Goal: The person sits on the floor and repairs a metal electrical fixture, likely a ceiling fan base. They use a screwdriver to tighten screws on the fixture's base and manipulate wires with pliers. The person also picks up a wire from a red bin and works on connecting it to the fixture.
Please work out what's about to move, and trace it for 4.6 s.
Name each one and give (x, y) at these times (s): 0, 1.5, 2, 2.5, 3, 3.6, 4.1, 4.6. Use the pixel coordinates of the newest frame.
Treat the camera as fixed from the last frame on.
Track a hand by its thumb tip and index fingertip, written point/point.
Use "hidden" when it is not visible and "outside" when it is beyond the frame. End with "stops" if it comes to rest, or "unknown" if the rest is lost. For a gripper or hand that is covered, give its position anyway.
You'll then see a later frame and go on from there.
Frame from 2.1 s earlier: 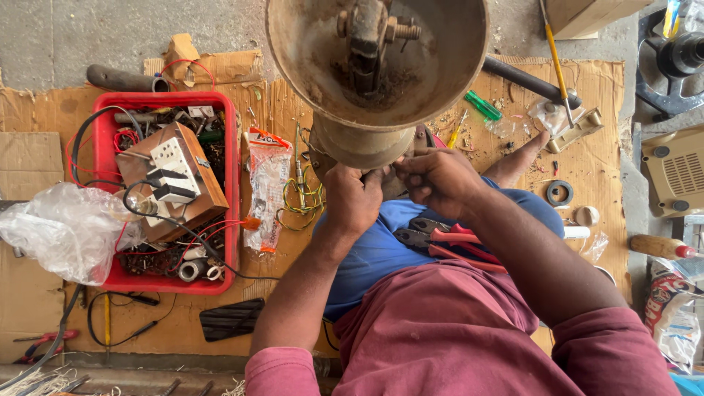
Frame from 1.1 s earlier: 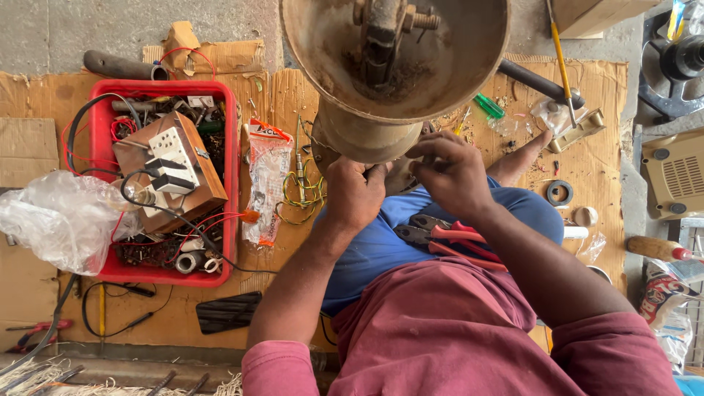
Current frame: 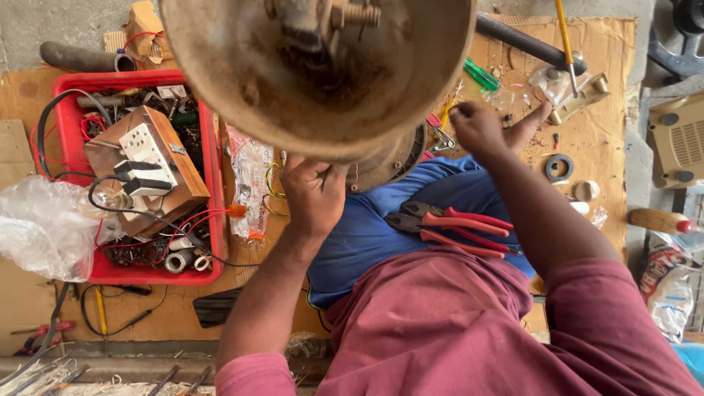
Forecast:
metal ceiling fan motor with rod and canopies: (341, 116) (345, 130) (341, 128) (341, 114) (342, 122) (344, 117) (346, 109) (346, 109)
small yellow tester screwdriver: hidden (416, 149) (405, 146) (404, 138) (406, 143) (402, 140) (411, 139) (400, 136)
left hand: (348, 159)/(345, 153) (354, 149)/(344, 140) (355, 146)/(341, 135) (352, 142)/(343, 134) (354, 145)/(342, 136) (357, 142)/(344, 139) (359, 129)/(349, 119) (357, 127)/(348, 120)
right hand: (444, 102)/(446, 101) (421, 158)/(418, 142) (411, 152)/(407, 139) (418, 136)/(413, 132) (410, 145)/(409, 139) (412, 139)/(410, 143) (404, 149)/(407, 134) (401, 147)/(402, 131)

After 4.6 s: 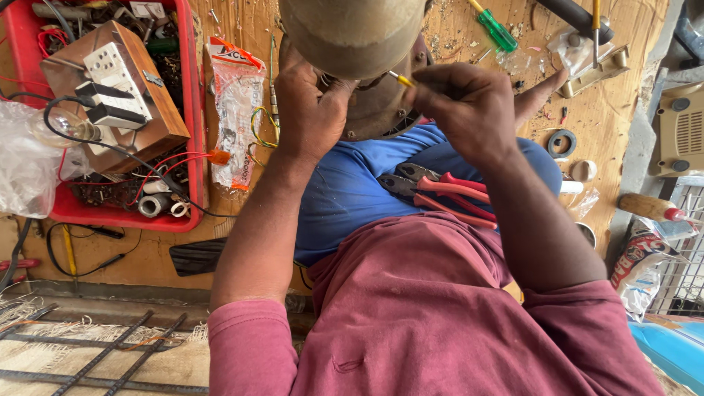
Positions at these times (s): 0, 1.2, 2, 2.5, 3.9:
metal ceiling fan motor with rod and canopies: (352, 44) (374, 28) (370, 14) outside (344, 27)
left hand: (361, 68)/(352, 59) (363, 67)/(358, 46) (362, 65)/(358, 49) (360, 58)/(340, 16) (355, 71)/(343, 41)
right hand: (408, 95)/(410, 79) (420, 82)/(417, 88) (415, 86)/(414, 86) (400, 101)/(404, 74) (399, 103)/(405, 90)

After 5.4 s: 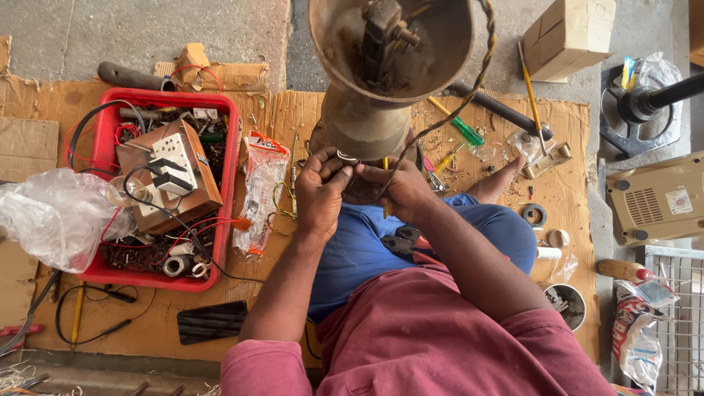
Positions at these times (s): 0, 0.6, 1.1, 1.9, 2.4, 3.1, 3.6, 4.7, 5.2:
metal ceiling fan motor with rod and canopies: (366, 119) (372, 121) (371, 123) (366, 129) (351, 133) (345, 133) (346, 132) (342, 131) (339, 134)
small yellow tester screwdriver: (386, 165) (403, 183) (395, 190) (383, 201) (378, 197) (376, 196) (374, 195) (380, 191) (382, 157)
left hand: (347, 169)/(340, 150) (360, 154)/(346, 153) (364, 154)/(348, 149) (353, 155)/(346, 156) (348, 156)/(344, 156) (345, 149)/(343, 153) (345, 143)/(345, 151) (343, 156)/(341, 150) (337, 159)/(333, 151)
right hand: (361, 167)/(361, 166) (375, 172)/(372, 166) (376, 168)/(377, 168) (369, 154)/(373, 164) (362, 154)/(361, 159) (358, 157)/(358, 164) (356, 155)/(359, 164) (358, 151)/(360, 161) (356, 151)/(359, 154)

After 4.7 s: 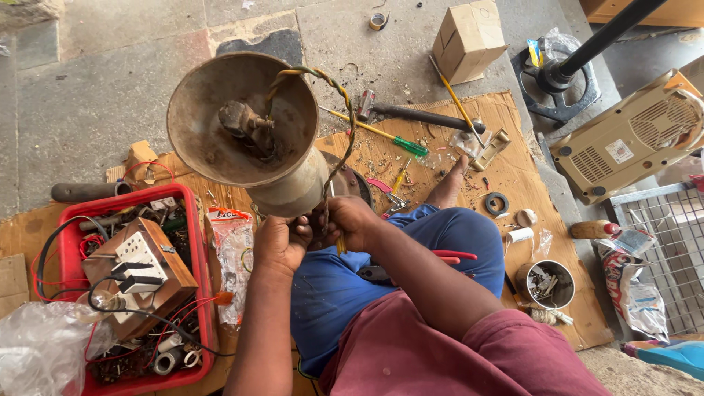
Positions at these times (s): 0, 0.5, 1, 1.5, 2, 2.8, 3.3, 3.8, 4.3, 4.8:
small yellow tester screwdriver: (338, 229) (331, 197) (341, 197) (357, 199) (356, 195) (352, 191) (364, 187) (364, 184) (382, 176) (374, 187)
left hand: (296, 206)/(294, 200) (293, 210)/(287, 203) (302, 223)/(299, 225) (323, 210)/(332, 193) (327, 203)/(331, 195) (330, 203)/(327, 200) (330, 192)/(320, 185) (333, 197)/(330, 193) (337, 193)/(329, 187) (339, 191)/(331, 185)
right hand: (307, 199)/(311, 207) (305, 199)/(310, 200) (325, 207)/(328, 198) (343, 202)/(348, 199) (343, 195)/(351, 204) (337, 189)/(341, 199) (347, 181)/(349, 199) (344, 185)/(343, 194) (360, 171)/(359, 189) (354, 191)/(353, 181)

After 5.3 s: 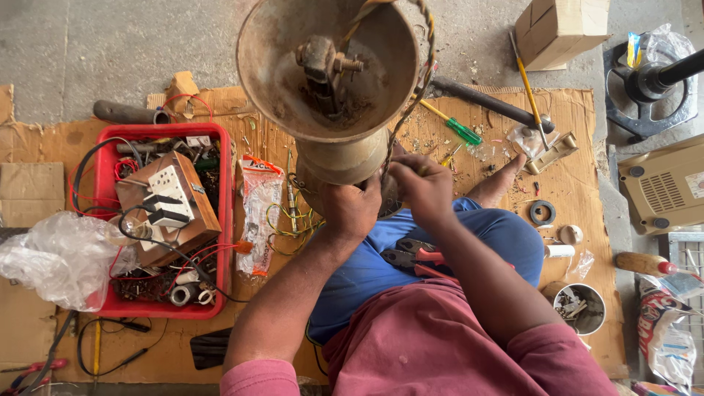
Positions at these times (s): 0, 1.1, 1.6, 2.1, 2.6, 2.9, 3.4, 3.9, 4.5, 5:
metal ceiling fan motor with rod and canopies: (342, 147) (345, 144) (342, 163) (349, 148) (352, 149) (354, 147) (360, 138) (350, 149) stops
small yellow tester screwdriver: hidden (411, 175) (413, 167) (408, 177) (412, 193) (404, 189) (405, 183) (407, 177) (395, 185) (400, 195)
twisted yellow and black cord: (427, 75) (427, 75) (449, 106) (167, 101) (226, 102) (226, 102) (226, 102) hidden hidden hidden
left hand: (380, 166)/(374, 162) (377, 170)/(373, 168) (390, 222)/(385, 207) (124, 44)/(98, 45) (332, 218)/(330, 203) (355, 193)/(362, 180) (351, 190)/(354, 183) (356, 190)/(353, 179) (347, 184)/(346, 174) (345, 183)/(340, 183)
right hand: (395, 164)/(392, 161) (393, 161)/(387, 158) (391, 154)/(381, 155) (392, 158)/(389, 162) (390, 177)/(387, 184) (378, 182)/(377, 186) (365, 167)/(367, 158) (411, 186)/(411, 170) (403, 193)/(402, 181) (406, 181)/(399, 202)

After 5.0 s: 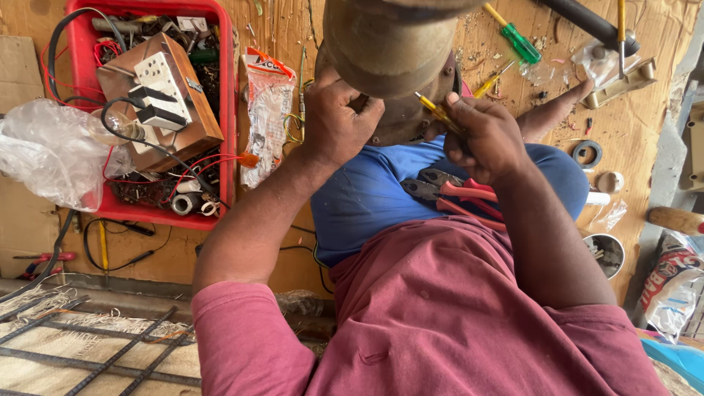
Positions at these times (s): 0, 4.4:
metal ceiling fan motor with rod and canopies: (388, 53) (400, 105)
small yellow tester screwdriver: (440, 116) (430, 96)
left hand: (378, 93)/(372, 92) (391, 75)/(384, 81)
right hand: (451, 98)/(436, 123) (438, 94)/(432, 100)

